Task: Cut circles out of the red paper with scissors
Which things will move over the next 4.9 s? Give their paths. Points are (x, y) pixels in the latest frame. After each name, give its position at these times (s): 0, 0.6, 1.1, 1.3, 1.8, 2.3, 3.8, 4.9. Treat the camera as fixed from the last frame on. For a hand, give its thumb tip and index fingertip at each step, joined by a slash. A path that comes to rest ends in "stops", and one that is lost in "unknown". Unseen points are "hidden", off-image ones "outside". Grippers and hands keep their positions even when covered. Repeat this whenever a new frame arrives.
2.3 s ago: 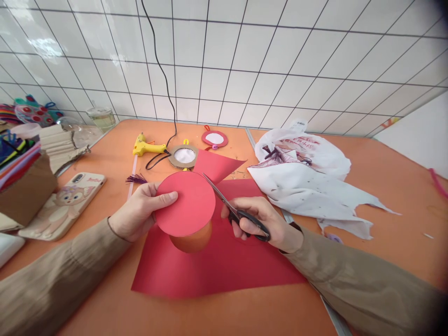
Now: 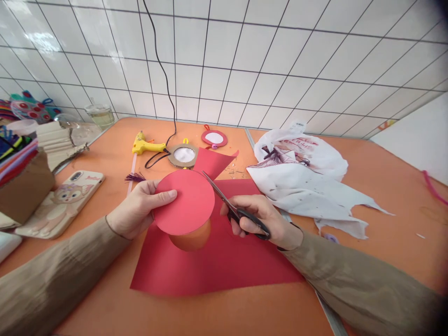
red paper offcut strip: (213, 163) (214, 163) (214, 164) (215, 162) (216, 161) (217, 161) (216, 163) (220, 170)
left hand: (181, 193)/(185, 192) (181, 194)/(185, 194) (181, 192)/(184, 193) (181, 192)/(183, 194) (182, 196)/(181, 203) (181, 196)/(181, 202) (176, 189)/(174, 199) (180, 195)/(172, 213)

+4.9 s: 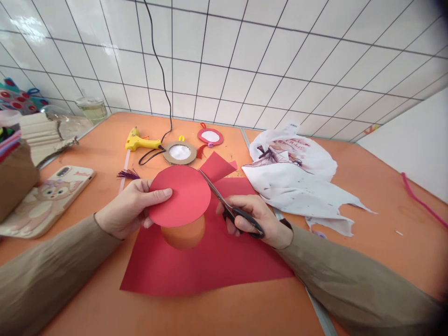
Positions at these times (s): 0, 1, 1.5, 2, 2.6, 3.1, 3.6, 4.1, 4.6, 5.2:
red paper offcut strip: (216, 167) (214, 166) (213, 165) (211, 165) (210, 166) (207, 165) (207, 165) (205, 170) (207, 169) (211, 171)
left hand: (174, 192)/(165, 210) (175, 192)/(166, 209) (175, 192)/(168, 209) (174, 189)/(171, 204) (172, 185)/(172, 195) (171, 187)/(171, 196) (170, 186)/(171, 194) (169, 184)/(172, 189) (170, 185)/(171, 188) (174, 189)/(173, 198)
right hand: (234, 220)/(220, 216) (234, 218)/(220, 216) (235, 219)/(221, 216) (231, 215)/(217, 214) (234, 215)/(216, 213) (234, 215)/(215, 215) (233, 216)/(214, 215) (234, 215)/(217, 223) (234, 218)/(218, 228) (233, 217)/(218, 222)

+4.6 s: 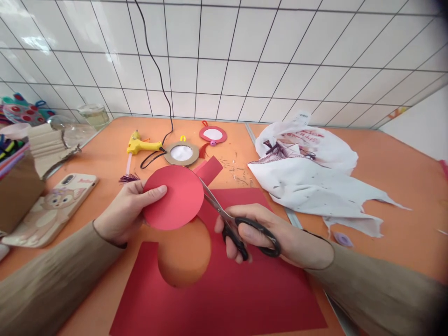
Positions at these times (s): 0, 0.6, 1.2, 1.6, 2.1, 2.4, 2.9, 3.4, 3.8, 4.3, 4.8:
red paper circle: (173, 198) (177, 203) (179, 205) (182, 205) (182, 205) (182, 205) (181, 206) stops
red paper offcut strip: (209, 170) (211, 172) (213, 175) (213, 172) (212, 172) (212, 172) (210, 173) (209, 173) (209, 173) (205, 174) (186, 169)
left hand: (169, 190)/(171, 193) (174, 194)/(174, 203) (177, 197)/(175, 209) (179, 198)/(173, 215) (177, 197)/(170, 219) (178, 197)/(169, 219) (176, 197)/(165, 221) (176, 197)/(165, 221) (175, 197)/(163, 222) (174, 195)/(171, 212) (173, 195)/(169, 213)
right hand: (238, 226)/(222, 235) (237, 224)/(222, 228) stops

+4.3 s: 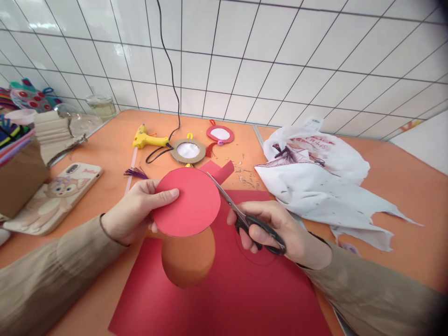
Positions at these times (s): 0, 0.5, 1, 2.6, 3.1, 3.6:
red paper circle: (187, 202) (185, 201) (170, 172) (244, 156) (247, 170) (231, 159)
black-handled scissors: (243, 217) (243, 218) (239, 213) hidden (302, 146) (309, 155)
red paper offcut strip: (218, 172) (199, 165) (151, 230) stops
left hand: (182, 192)/(178, 208) (181, 192)/(176, 209) (162, 171)/(164, 175) (241, 145)/(243, 154) (245, 172)/(248, 170) (228, 158)/(226, 159)
right hand: (247, 229)/(231, 225) (247, 227)/(229, 226) (245, 220)/(229, 219) unknown

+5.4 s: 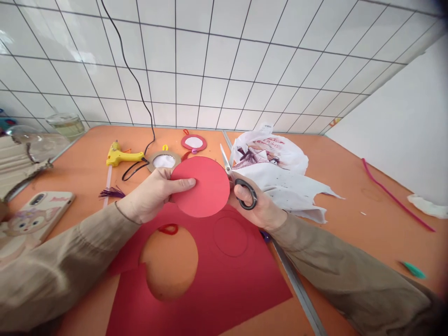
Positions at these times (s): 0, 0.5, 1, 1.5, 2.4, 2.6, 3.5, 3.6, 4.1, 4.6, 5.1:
red paper circle: (200, 187) (199, 195) (198, 191) (201, 202) (205, 201) (206, 196) (198, 178) (195, 174) (193, 172) (195, 176) (195, 178)
left hand: (197, 182)/(201, 183) (200, 188)/(203, 188) (196, 183)/(198, 188) (202, 196)/(207, 194) (205, 201)/(209, 197) (205, 199)/(209, 196) (194, 178)/(196, 180) (192, 174)/(192, 178) (189, 173)/(189, 174) (192, 177)/(191, 183) (193, 178)/(193, 181)
right hand: (233, 186)/(223, 184) (229, 190)/(225, 183) (230, 191)/(227, 181) (223, 195)/(223, 180) (224, 192)/(224, 177) (226, 190)/(227, 176) (239, 180)/(225, 180) (240, 182)/(223, 182) (239, 191)/(221, 187) (237, 194)/(221, 187) (236, 195)/(223, 191)

